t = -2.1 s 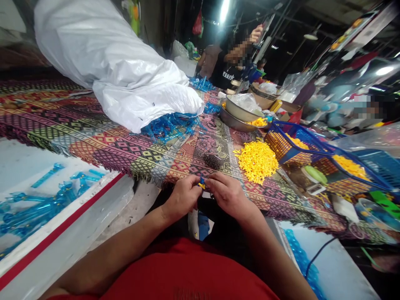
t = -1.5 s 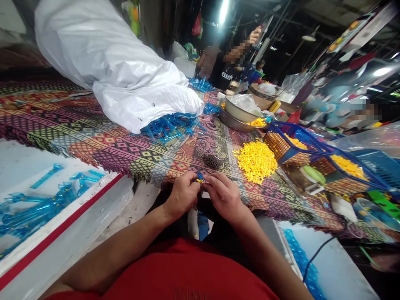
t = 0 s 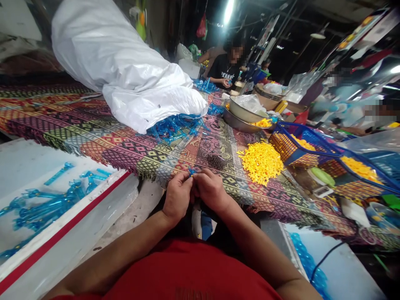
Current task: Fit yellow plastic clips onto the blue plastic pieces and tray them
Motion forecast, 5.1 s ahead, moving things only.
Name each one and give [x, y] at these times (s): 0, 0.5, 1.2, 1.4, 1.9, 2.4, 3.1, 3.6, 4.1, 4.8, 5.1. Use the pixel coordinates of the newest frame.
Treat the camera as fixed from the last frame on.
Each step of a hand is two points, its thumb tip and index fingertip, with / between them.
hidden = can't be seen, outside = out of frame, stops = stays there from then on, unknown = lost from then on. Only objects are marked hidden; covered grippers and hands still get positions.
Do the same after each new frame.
blue plastic piece with yellow clip: [191, 173] [190, 173] [196, 179] [197, 180] [199, 183] [201, 183] [201, 181] [204, 182] [204, 183] [205, 185] [203, 193]
left hand: [194, 179]/[195, 180] [194, 178]/[195, 178] [197, 184]/[198, 188] [198, 185]/[199, 188] [200, 187]/[201, 188] [203, 187]/[203, 190] [201, 185]/[203, 186] [205, 187]/[207, 188] [204, 189]/[208, 188] [208, 191]/[210, 187] [207, 186]/[209, 185]
right hand: [198, 179]/[193, 181] [197, 178]/[192, 179] [206, 181]/[199, 178] [206, 182]/[199, 179] [209, 183]/[203, 183] [210, 184]/[203, 182] [209, 184]/[205, 184] [209, 185]/[209, 192] [210, 187]/[209, 190] stops

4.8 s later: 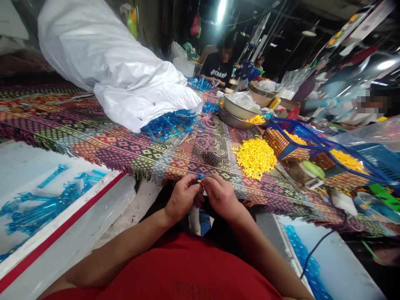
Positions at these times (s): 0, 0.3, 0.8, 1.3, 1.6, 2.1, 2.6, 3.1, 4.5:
blue plastic piece with yellow clip: [199, 180] [197, 188] [192, 174] [185, 173] [183, 184] [178, 180] [154, 184] [146, 188] [170, 179]
right hand: [206, 185]/[199, 184] [207, 183]/[201, 184] [196, 179]/[192, 180] [190, 175]/[185, 175] [199, 175]/[194, 175] [197, 176]/[193, 175] [180, 147]/[176, 144] [171, 143]/[166, 142] [187, 164]/[183, 163]

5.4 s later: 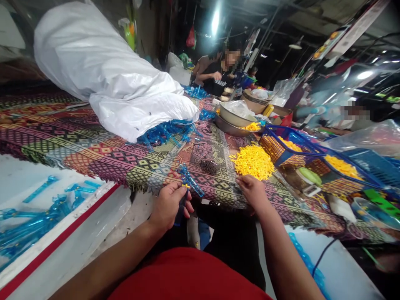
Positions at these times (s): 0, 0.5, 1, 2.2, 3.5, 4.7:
blue plastic piece with yellow clip: [182, 203] [202, 203] [207, 202] [161, 197] [194, 200] [194, 197]
translucent blue plastic piece: [191, 181] [191, 181] [191, 181] [183, 171] [204, 196] [199, 191]
left hand: [188, 187]/[189, 193] [206, 195]/[205, 201] [210, 199]/[210, 207] [166, 181]/[167, 187] [200, 199]/[202, 187] [197, 200]/[203, 200]
right hand: [237, 179]/[235, 181] [226, 191]/[223, 192] [219, 200]/[217, 203] [185, 176]/[187, 174] [206, 191]/[203, 183] [200, 194]/[198, 193]

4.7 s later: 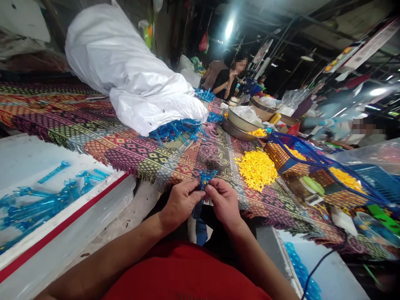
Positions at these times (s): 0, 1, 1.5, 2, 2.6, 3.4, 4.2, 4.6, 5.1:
blue plastic piece with yellow clip: [201, 190] [206, 184] [207, 183] [202, 181] [191, 176] [196, 184] [209, 200] [206, 190] [200, 187]
translucent blue plastic piece: [206, 185] [208, 181] [209, 181] [204, 178] [191, 173] [199, 182] [212, 200] [209, 189] [201, 186]
left hand: [205, 192]/[210, 193] [201, 193]/[204, 194] [202, 194]/[206, 199] [202, 196]/[200, 208] [197, 176]/[195, 175] [204, 195]/[202, 190] [204, 209]/[201, 212] [200, 182]/[193, 175] [208, 190]/[205, 186]
right hand: [207, 187]/[205, 187] [208, 179]/[209, 177] [207, 181]/[209, 179] [200, 182]/[201, 180] [193, 193]/[193, 203] [206, 205]/[206, 182] [217, 184]/[214, 192] [227, 182]/[220, 179] [216, 188]/[208, 180]

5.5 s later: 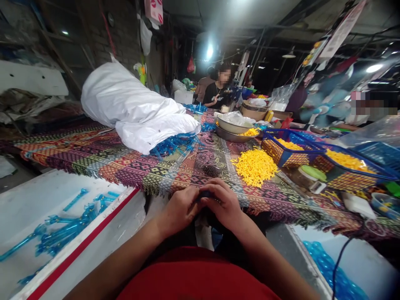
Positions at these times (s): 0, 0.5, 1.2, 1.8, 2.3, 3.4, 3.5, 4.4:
blue plastic piece with yellow clip: [201, 197] [153, 184] hidden hidden hidden hidden hidden hidden
translucent blue plastic piece: [202, 196] [154, 183] hidden hidden hidden hidden hidden hidden
large white sack: [136, 109] [136, 109] [136, 109] [123, 108] [124, 108] [127, 103] stops
heap of blue plastic pieces: [174, 145] [174, 145] [174, 145] [174, 145] [174, 145] [165, 146] [165, 147] [163, 148]
left hand: [203, 202]/[208, 197] [154, 189]/[156, 183] [154, 158]/[155, 158] [146, 153]/[144, 144] [150, 151]/[150, 145] [146, 148]/[144, 142] [145, 147]/[144, 142] [136, 148]/[137, 146]
right hand: [203, 198]/[199, 191] [201, 192]/[200, 180] [209, 181]/[209, 181] [158, 146]/[154, 146] [150, 135]/[150, 137] [143, 138]/[145, 139] [147, 138]/[151, 139] [142, 142]/[140, 141]

